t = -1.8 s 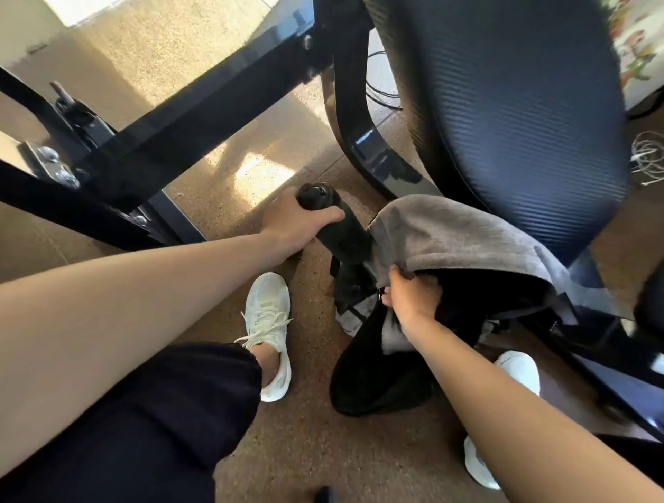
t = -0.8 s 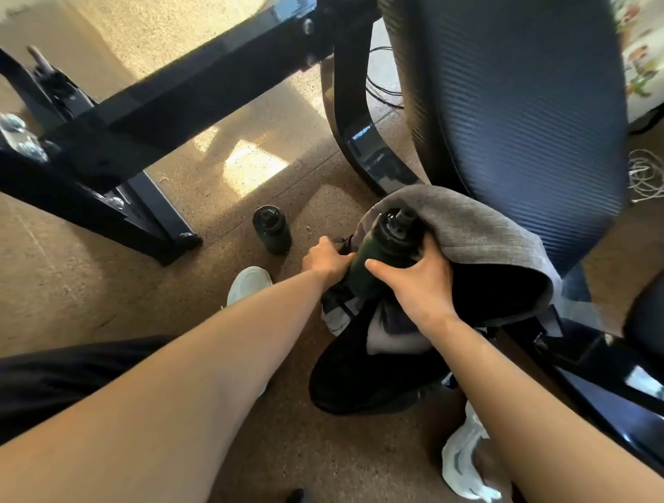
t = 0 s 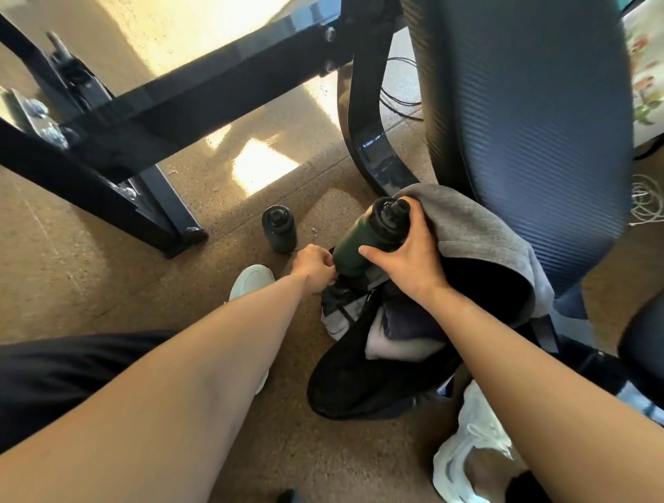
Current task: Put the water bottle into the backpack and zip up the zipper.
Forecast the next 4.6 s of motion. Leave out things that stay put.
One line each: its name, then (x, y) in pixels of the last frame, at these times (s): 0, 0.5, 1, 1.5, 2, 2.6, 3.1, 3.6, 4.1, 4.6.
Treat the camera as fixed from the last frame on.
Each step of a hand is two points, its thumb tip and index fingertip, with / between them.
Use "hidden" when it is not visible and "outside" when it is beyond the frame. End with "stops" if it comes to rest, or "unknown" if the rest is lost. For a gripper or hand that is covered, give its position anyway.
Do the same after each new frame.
dark green water bottle with black cap: (370, 236) (376, 266) (375, 261) (363, 266) (370, 270) (369, 276) (353, 274) (355, 286) (351, 286) (346, 280)
gray and black backpack: (425, 301) (435, 317) (432, 313) (432, 313) (437, 323) (439, 330) (444, 331) (443, 332) (443, 333) (439, 328)
left hand: (332, 273)/(335, 275) (340, 263)/(340, 269) (367, 284)/(368, 241) (392, 261)/(386, 227) (381, 294)/(381, 253) (382, 299)/(380, 260) (366, 294)/(368, 253) (350, 299)/(378, 272) (353, 307)/(368, 265) (333, 289)/(354, 258)
right hand: (359, 253)/(390, 206) (364, 281)/(395, 243) (376, 292)/(390, 263) (408, 258)/(402, 276) (412, 265)/(408, 273) (416, 268)/(413, 283) (424, 245)/(429, 249) (427, 239)/(431, 246) (424, 244)/(426, 248) (422, 245)/(426, 246)

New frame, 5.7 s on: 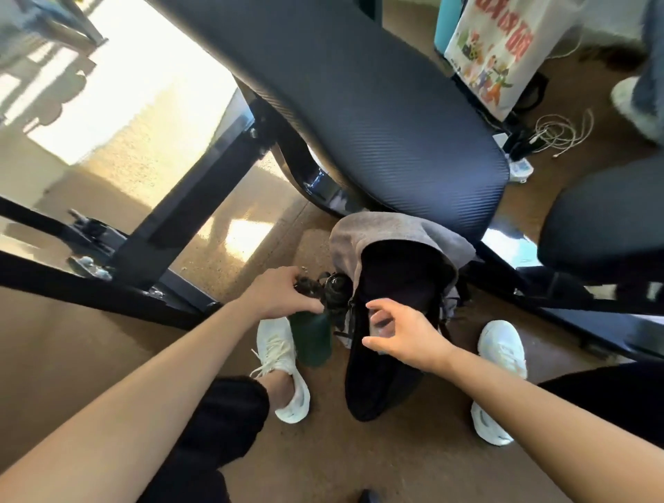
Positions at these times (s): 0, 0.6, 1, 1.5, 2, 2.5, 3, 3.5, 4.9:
dark green water bottle with black cap: (310, 327) (495, 357) (524, 331) (518, 295) (494, 316) (514, 305) (478, 322) (460, 308) (463, 307)
gray and black backpack: (397, 299) (397, 299) (400, 300) (374, 292) (367, 297) (375, 299) (364, 294) (370, 292) (378, 284)
left hand: (326, 306)/(308, 288) (479, 337)/(449, 322) (479, 266)/(443, 272) (420, 277)/(412, 287) (406, 291)/(395, 291) (420, 296)/(418, 299) (412, 289)/(401, 286) (429, 290)/(422, 286) (435, 286)/(432, 282)
right hand: (361, 342)/(365, 307) (467, 344)/(496, 319) (520, 315)/(556, 306) (520, 289)/(547, 288) (514, 302)/(526, 313) (528, 295)/(555, 300) (507, 316)/(506, 331) (454, 326)/(471, 291) (455, 313)/(466, 279)

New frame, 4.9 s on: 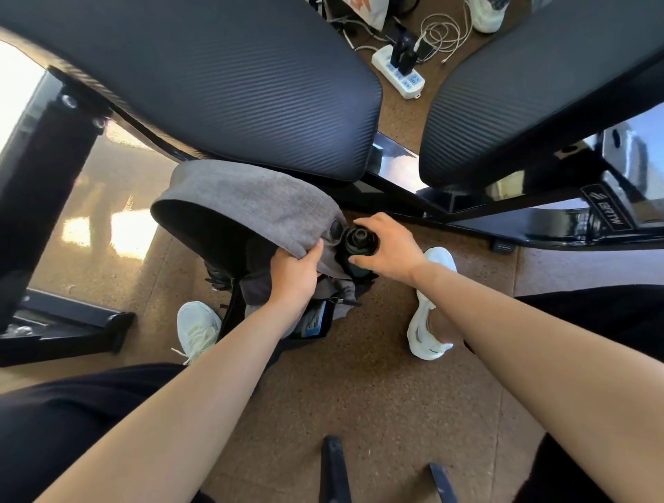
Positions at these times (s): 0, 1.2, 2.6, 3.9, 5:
left hand: (320, 238)/(316, 234) (332, 230)/(328, 229) (326, 230)/(317, 223) (251, 287)/(256, 274) (275, 242)/(280, 230)
right hand: (350, 259)/(358, 219) (364, 267)/(362, 239) (351, 268)/(351, 236) (349, 296)/(351, 295) (355, 239)/(353, 255)

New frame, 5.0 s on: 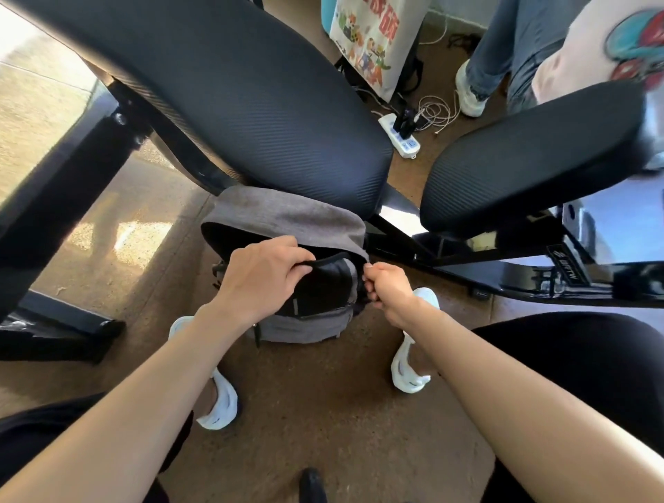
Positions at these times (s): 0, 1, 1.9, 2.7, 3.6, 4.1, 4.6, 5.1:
left hand: (311, 257)/(314, 249) (347, 224)/(348, 223) (226, 200)/(232, 226) (200, 241)/(215, 259) (234, 269)/(241, 270) (229, 272)/(237, 276) (233, 276)/(240, 284) (240, 263)/(243, 266)
right hand: (366, 266)/(365, 279) (365, 246)/(362, 233) (341, 232)/(340, 207) (258, 229)/(269, 224) (224, 229)/(233, 223) (237, 211)/(249, 218) (236, 219)/(247, 225) (228, 224)/(238, 218)

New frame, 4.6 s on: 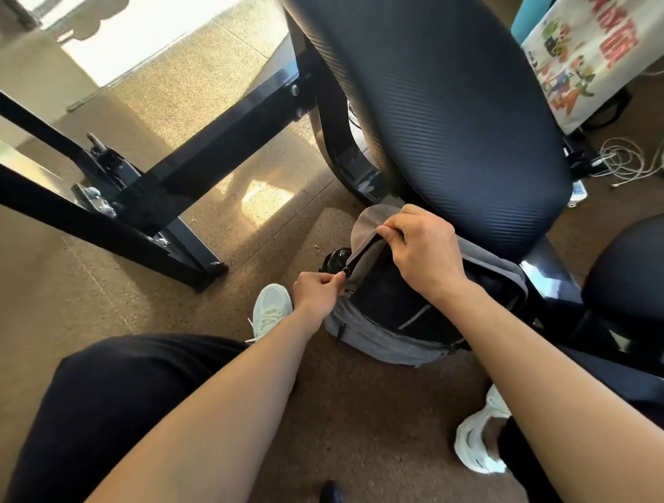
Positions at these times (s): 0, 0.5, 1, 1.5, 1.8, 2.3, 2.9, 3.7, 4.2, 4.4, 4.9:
gray and black backpack: (415, 290) (413, 289) (412, 289) (412, 289) (411, 290) (412, 289) (416, 294) (436, 301) (423, 296) (423, 296) (416, 281)
left hand: (343, 272)/(346, 282) (354, 262)/(356, 265) (350, 267)/(354, 270) (358, 268)/(361, 269) (339, 275)/(337, 281) (337, 269)/(343, 274) (359, 288)/(348, 297) (438, 229)/(432, 222) (513, 266)/(499, 255) (503, 253)/(490, 247) (493, 250)/(484, 242)
right hand: (381, 224)/(388, 233) (373, 227)/(382, 222) (377, 227)/(385, 227) (380, 229)/(387, 228) (382, 230)/(386, 229) (390, 239)/(396, 217) (444, 264)/(443, 249) (539, 303)/(538, 301) (458, 354)/(460, 339) (455, 343)/(452, 335) (441, 340)/(437, 344)

